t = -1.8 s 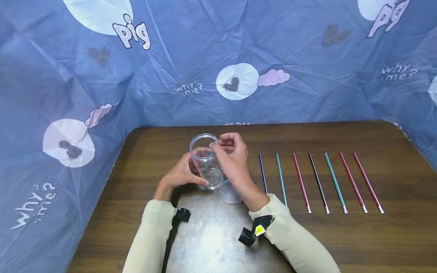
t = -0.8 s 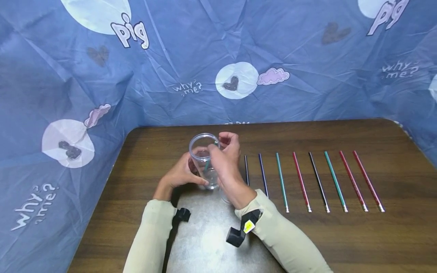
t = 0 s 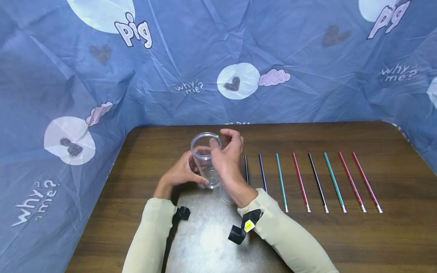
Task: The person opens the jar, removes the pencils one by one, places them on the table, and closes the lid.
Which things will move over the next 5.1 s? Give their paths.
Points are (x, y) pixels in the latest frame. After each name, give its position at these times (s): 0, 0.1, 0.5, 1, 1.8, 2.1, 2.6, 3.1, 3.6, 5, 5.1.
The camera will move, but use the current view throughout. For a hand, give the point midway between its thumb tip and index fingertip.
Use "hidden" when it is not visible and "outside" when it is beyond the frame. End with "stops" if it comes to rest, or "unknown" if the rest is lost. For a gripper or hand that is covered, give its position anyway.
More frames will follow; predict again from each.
teal green pencil: (210, 160) (211, 159) (211, 152) (214, 145) (221, 132) (228, 123) (257, 114) (286, 140) (316, 152) (395, 189) (394, 188)
right hand: (214, 136) (214, 135) (213, 133) (215, 124) (226, 110) (238, 98) (271, 84) (296, 112) (321, 123) (380, 155) (376, 154)

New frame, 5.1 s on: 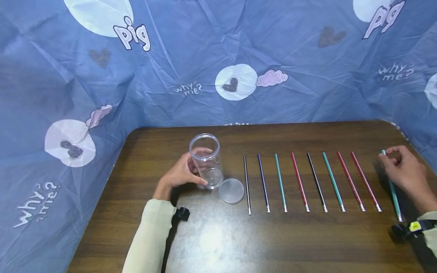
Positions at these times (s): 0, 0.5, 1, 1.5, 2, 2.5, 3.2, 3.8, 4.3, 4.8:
teal green pencil: (392, 187) (388, 183) (383, 181) stops
round translucent jar lid: (231, 191) (231, 191) (231, 191) (231, 191) (231, 191) (231, 191) (231, 191) (231, 193) (233, 187) (246, 157)
right hand: (375, 153) (366, 154) (361, 151) (362, 153) (362, 144) (298, 139) (233, 173) (228, 191) (231, 183) (244, 156)

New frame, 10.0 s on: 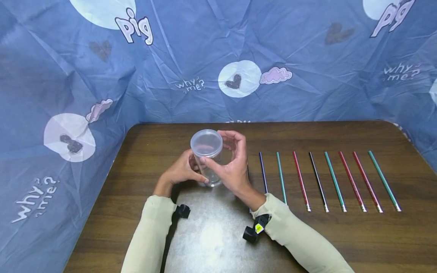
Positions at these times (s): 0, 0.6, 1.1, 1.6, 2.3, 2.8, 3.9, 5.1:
right hand: (213, 144) (218, 139) (215, 143) (218, 139) (214, 145) (221, 138) (220, 138) (215, 141)

